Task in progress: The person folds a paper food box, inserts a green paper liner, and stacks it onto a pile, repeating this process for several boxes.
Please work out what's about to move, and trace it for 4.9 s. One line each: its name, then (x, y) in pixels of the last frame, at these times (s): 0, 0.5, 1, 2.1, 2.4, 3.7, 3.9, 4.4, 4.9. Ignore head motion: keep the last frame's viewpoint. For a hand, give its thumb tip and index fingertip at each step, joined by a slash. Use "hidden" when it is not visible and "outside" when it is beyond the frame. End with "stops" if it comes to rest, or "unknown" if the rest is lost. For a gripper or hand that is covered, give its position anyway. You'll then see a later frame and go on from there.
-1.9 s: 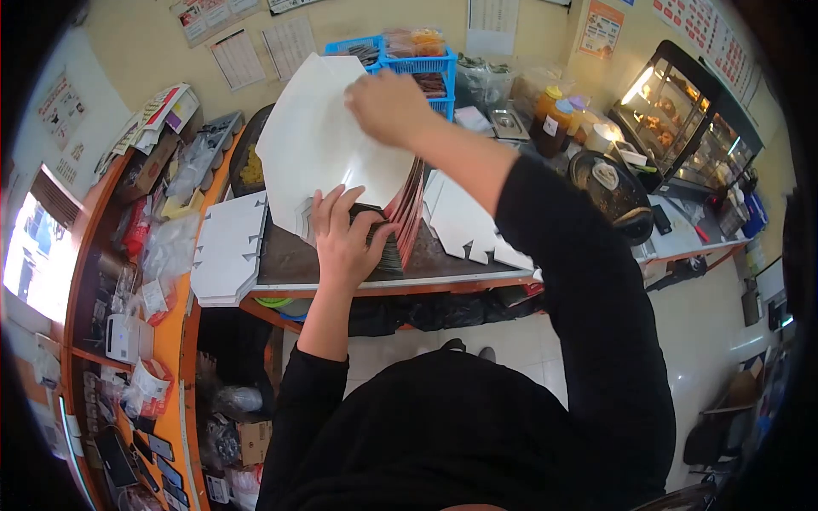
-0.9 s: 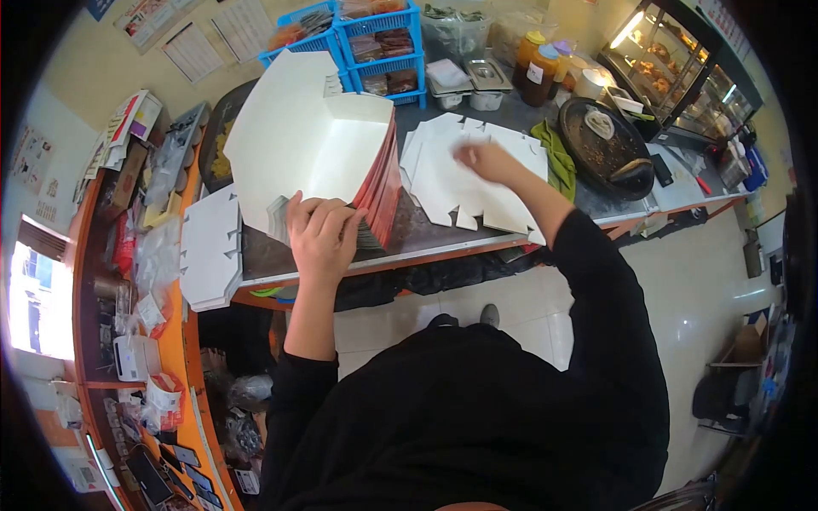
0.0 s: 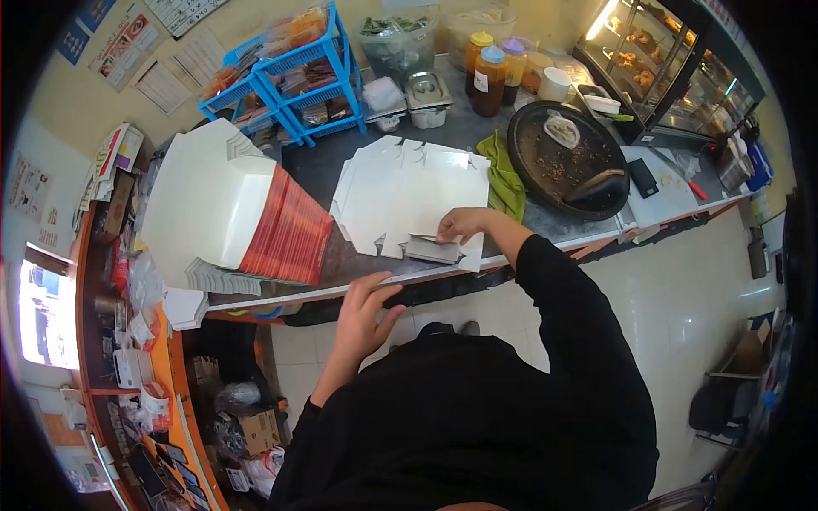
red, green and white paper food box: (415, 201) (426, 172) (432, 481) outside outside outside outside outside outside
left hand: (402, 307)/(397, 286) (426, 315)/(424, 292) (406, 380)/(404, 380) outside outside outside outside outside outside
right hand: (436, 242)/(439, 241) (449, 209)/(447, 201) (448, 436)/(458, 411) outside outside outside outside outside outside

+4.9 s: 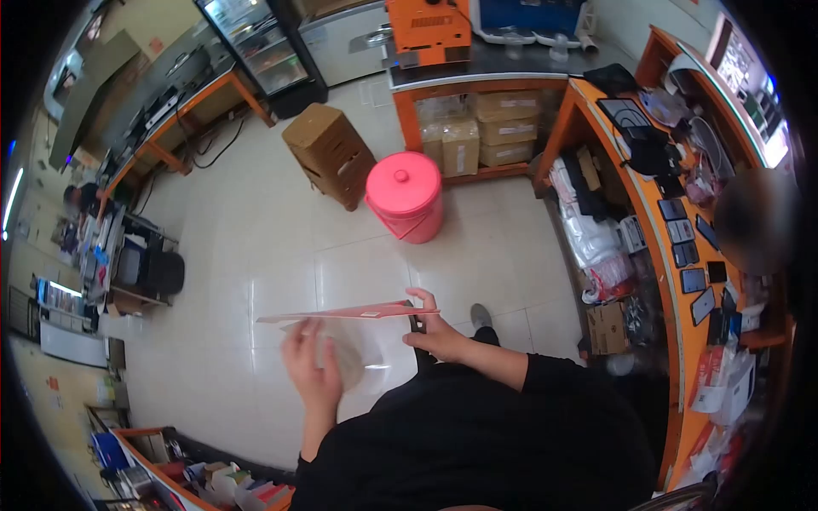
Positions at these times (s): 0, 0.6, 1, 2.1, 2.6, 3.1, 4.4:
red, green and white paper food box: (358, 339) (563, 198) (562, 173) (266, 493) outside outside hidden
left hand: (336, 342)/(321, 321) (500, 190)/(497, 195) (522, 180)/(513, 183) (319, 506)/(288, 509) outside outside outside
right hand: (404, 338)/(401, 299) (581, 221)/(572, 200) (592, 200)/(584, 177) (288, 472)/(265, 437) outside outside outside

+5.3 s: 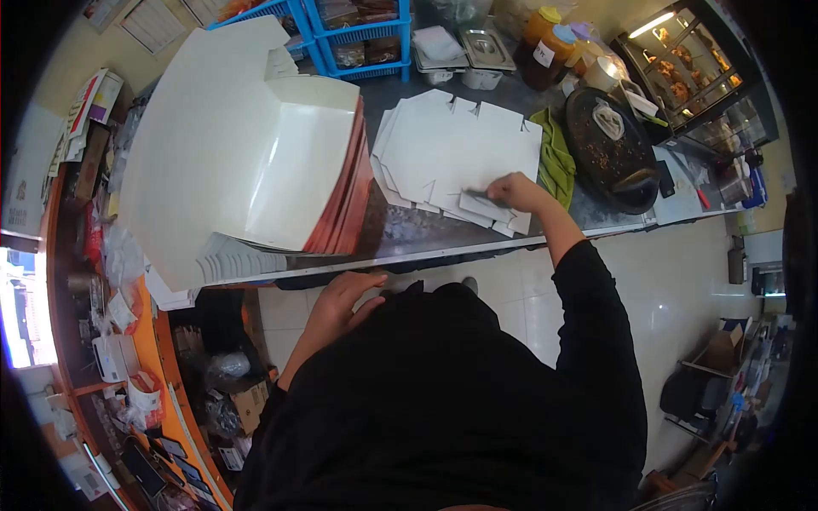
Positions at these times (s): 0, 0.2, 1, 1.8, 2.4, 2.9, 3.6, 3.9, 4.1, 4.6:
red, green and white paper food box: (458, 156) (466, 129) (523, 243) (596, 397) (638, 504) outside (619, 490) (578, 473) (553, 457) (569, 374)
left hand: (382, 303)/(384, 278) (418, 292)/(421, 269) (509, 256)/(512, 254) (499, 392)/(521, 372) (624, 471)/(626, 468) (626, 498)/(627, 495) (586, 474)/(586, 470) (548, 467)/(540, 466) (537, 461)/(531, 453) (578, 384)/(572, 371)
right hand: (491, 195)/(487, 192) (505, 160)/(503, 158) (546, 236)/(549, 232) (552, 456)/(555, 429) outside/(612, 510) outside (606, 477)/(622, 462) (569, 449)/(572, 441) (541, 460)/(542, 458) (583, 378)/(582, 331)

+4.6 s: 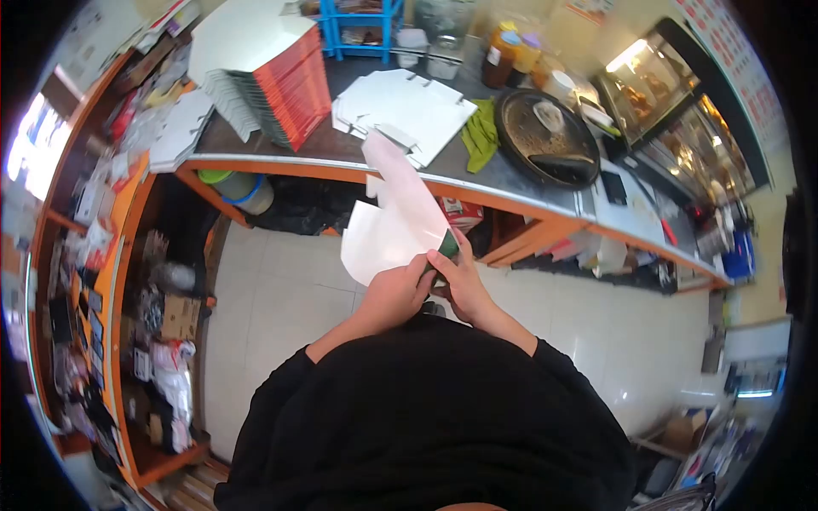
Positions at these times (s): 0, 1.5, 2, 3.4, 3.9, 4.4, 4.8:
red, green and white paper food box: (399, 220) (372, 339) (363, 349) (370, 312) (423, 255) (448, 185) (356, 55)
left hand: (431, 277)/(426, 261) (381, 407)/(332, 379) (418, 425)/(325, 386) (392, 367)/(316, 350) (451, 322)/(343, 294) (465, 248)/(415, 213) (315, 159)/(275, 128)
right hand: (428, 255)/(450, 232) (414, 309)/(391, 295) (405, 305)/(387, 313) (441, 307)/(404, 251) (496, 267)/(462, 207) (476, 247)/(453, 205) (343, 86)/(337, 70)

